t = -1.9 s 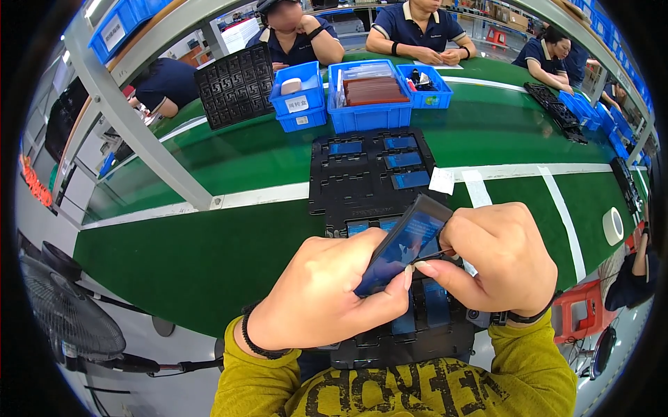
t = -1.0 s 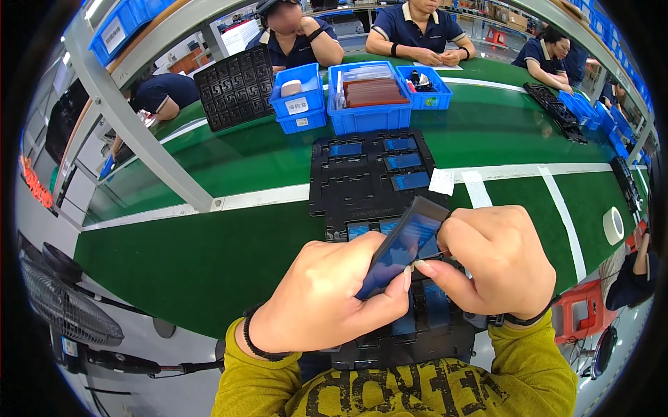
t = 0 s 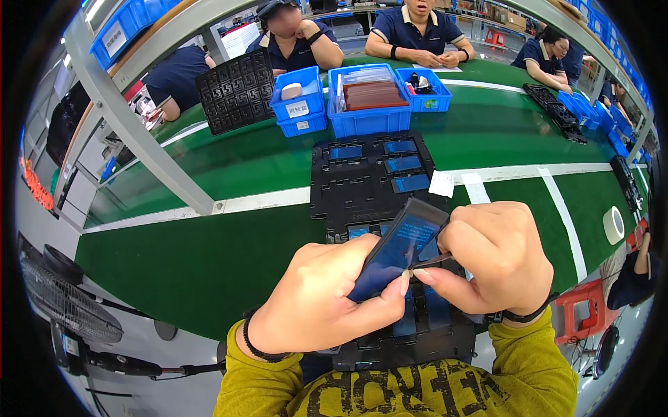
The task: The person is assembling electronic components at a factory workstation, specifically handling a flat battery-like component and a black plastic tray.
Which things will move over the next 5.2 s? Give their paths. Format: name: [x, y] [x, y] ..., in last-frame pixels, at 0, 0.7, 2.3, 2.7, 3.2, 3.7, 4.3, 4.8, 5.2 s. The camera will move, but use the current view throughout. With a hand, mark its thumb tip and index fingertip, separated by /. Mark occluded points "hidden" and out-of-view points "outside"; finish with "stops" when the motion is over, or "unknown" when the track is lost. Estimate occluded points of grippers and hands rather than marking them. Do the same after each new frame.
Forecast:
flat black battery with blue film: [399, 250] [403, 252] [400, 253] [402, 255] [400, 254] [375, 227] [367, 238] [371, 258] [366, 254]
thin metal blade tool: [432, 262] [433, 262] [430, 262] [431, 261] [430, 262] [439, 249] [445, 239] [438, 245] [435, 255]
left hand: [400, 284]/[396, 260] [404, 287]/[401, 261] [405, 285]/[396, 262] [402, 285]/[395, 263] [396, 288]/[399, 261] [404, 267]/[405, 241] [405, 262]/[413, 235] [406, 271]/[404, 250] [404, 271]/[404, 245]
right hand: [424, 276]/[465, 255] [423, 276]/[460, 256] [420, 273]/[462, 254] [422, 273]/[461, 254] [420, 275]/[457, 253] [425, 262]/[448, 247] [439, 248]/[437, 243] [428, 262]/[424, 243] [424, 271]/[416, 225]

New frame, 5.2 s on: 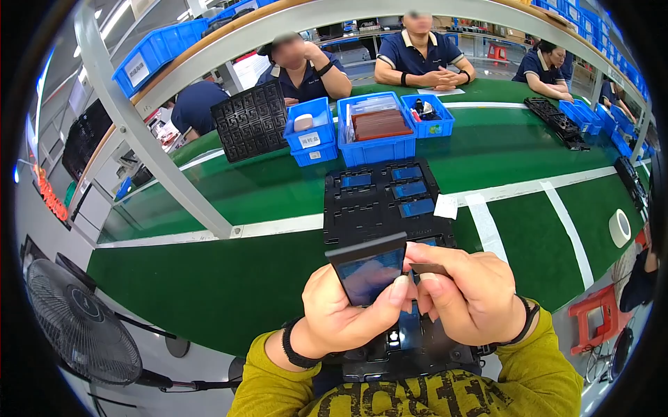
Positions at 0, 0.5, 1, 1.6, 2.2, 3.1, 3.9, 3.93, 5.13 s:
flat black battery with blue film: [369, 270] [369, 265] [362, 261] [360, 260] [361, 261] [358, 263] [359, 270] [359, 270] [354, 266]
thin metal blade tool: [429, 269] [423, 270] [419, 270] [418, 272] [417, 273] [417, 276] stops
left hand: [403, 284]/[403, 262] [403, 282]/[403, 262] [397, 282]/[399, 263] [395, 284]/[399, 262] [395, 284]/[398, 261] [394, 285]/[398, 266] [387, 284]/[396, 270] stops

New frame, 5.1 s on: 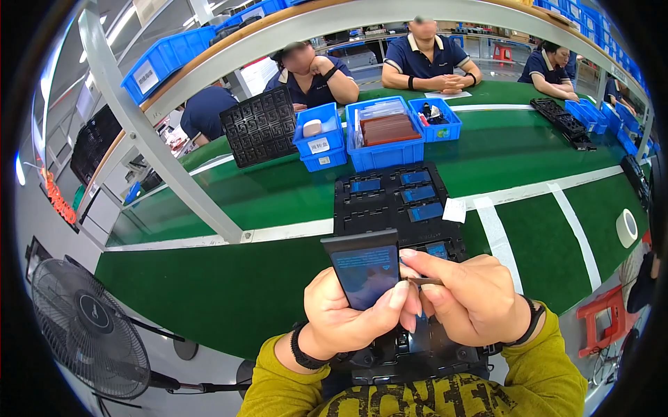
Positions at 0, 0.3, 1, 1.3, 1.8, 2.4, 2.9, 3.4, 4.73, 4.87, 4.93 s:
flat black battery with blue film: [364, 269] [364, 270] [362, 269] [362, 268] [363, 268] [369, 268] [368, 264] [371, 254] [401, 253] stops
thin metal blade tool: [425, 281] [425, 280] [423, 279] [422, 278] [422, 278] [424, 278] [418, 282] [416, 279] [448, 270] [453, 264] [459, 262]
left hand: [398, 289]/[406, 273] [399, 289]/[407, 272] [399, 288]/[407, 270] [396, 287]/[404, 271] [397, 287]/[406, 270] [402, 287]/[406, 273] [398, 292]/[408, 270] [387, 277]/[410, 263] [409, 261]/[419, 260] stops

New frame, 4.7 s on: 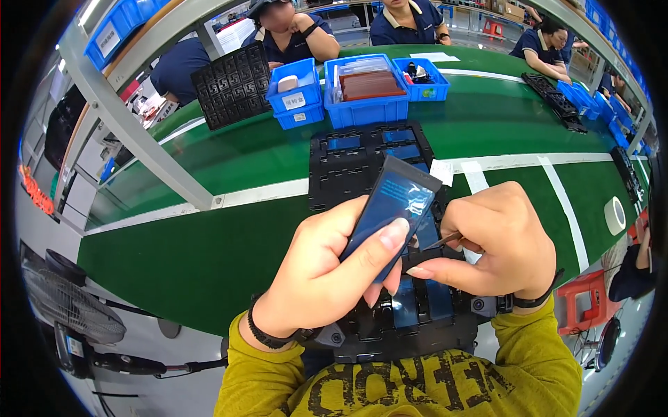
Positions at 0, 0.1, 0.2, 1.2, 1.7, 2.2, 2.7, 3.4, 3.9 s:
flat black battery with blue film: [389, 219] [390, 219] [393, 221] [338, 204] [351, 201] [372, 212] [381, 231] [389, 222] [391, 224]
thin metal blade tool: [444, 241] [449, 233] [456, 232] [492, 243] [505, 234] [470, 228] [431, 246] [436, 244] [439, 255]
left hand: [401, 229]/[411, 228] [402, 227]/[415, 228] [405, 227]/[417, 229] [325, 189]/[361, 204] [356, 196]/[379, 211] [380, 213]/[396, 234] [388, 232]/[392, 259] [395, 232]/[396, 248] [398, 238]/[399, 248]
right hand: [423, 270]/[465, 242] [430, 269]/[468, 242] [435, 265]/[471, 241] [486, 246]/[507, 258] [501, 243]/[515, 244] [481, 235]/[484, 230] [406, 270]/[450, 246] [408, 264]/[456, 241] [423, 255]/[465, 249]

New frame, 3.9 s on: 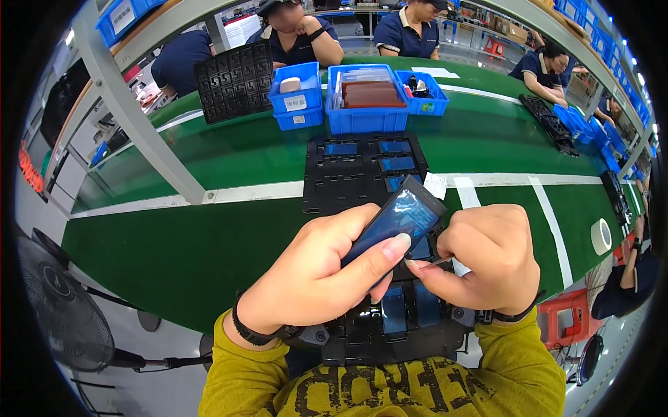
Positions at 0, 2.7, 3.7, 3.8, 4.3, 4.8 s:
thin metal blade tool: [435, 262] [424, 251] stops
right hand: [419, 261]/[460, 257] [410, 265]/[450, 250] stops

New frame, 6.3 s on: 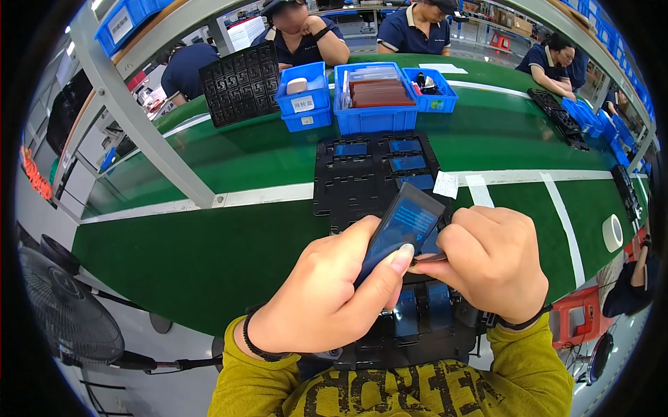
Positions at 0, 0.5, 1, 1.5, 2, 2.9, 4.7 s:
flat black battery with blue film: [400, 235] [398, 236] [400, 235] [392, 229] [392, 225] [401, 237] [412, 257]
thin metal blade tool: [431, 259] [433, 259] [428, 256] [424, 252] [424, 253] [442, 276] [452, 292]
left hand: [406, 259]/[396, 264] [403, 259]/[395, 262] [406, 258]/[396, 263] [400, 250]/[392, 258] [404, 238]/[407, 236] [414, 257]/[415, 263] [418, 281]/[415, 277]

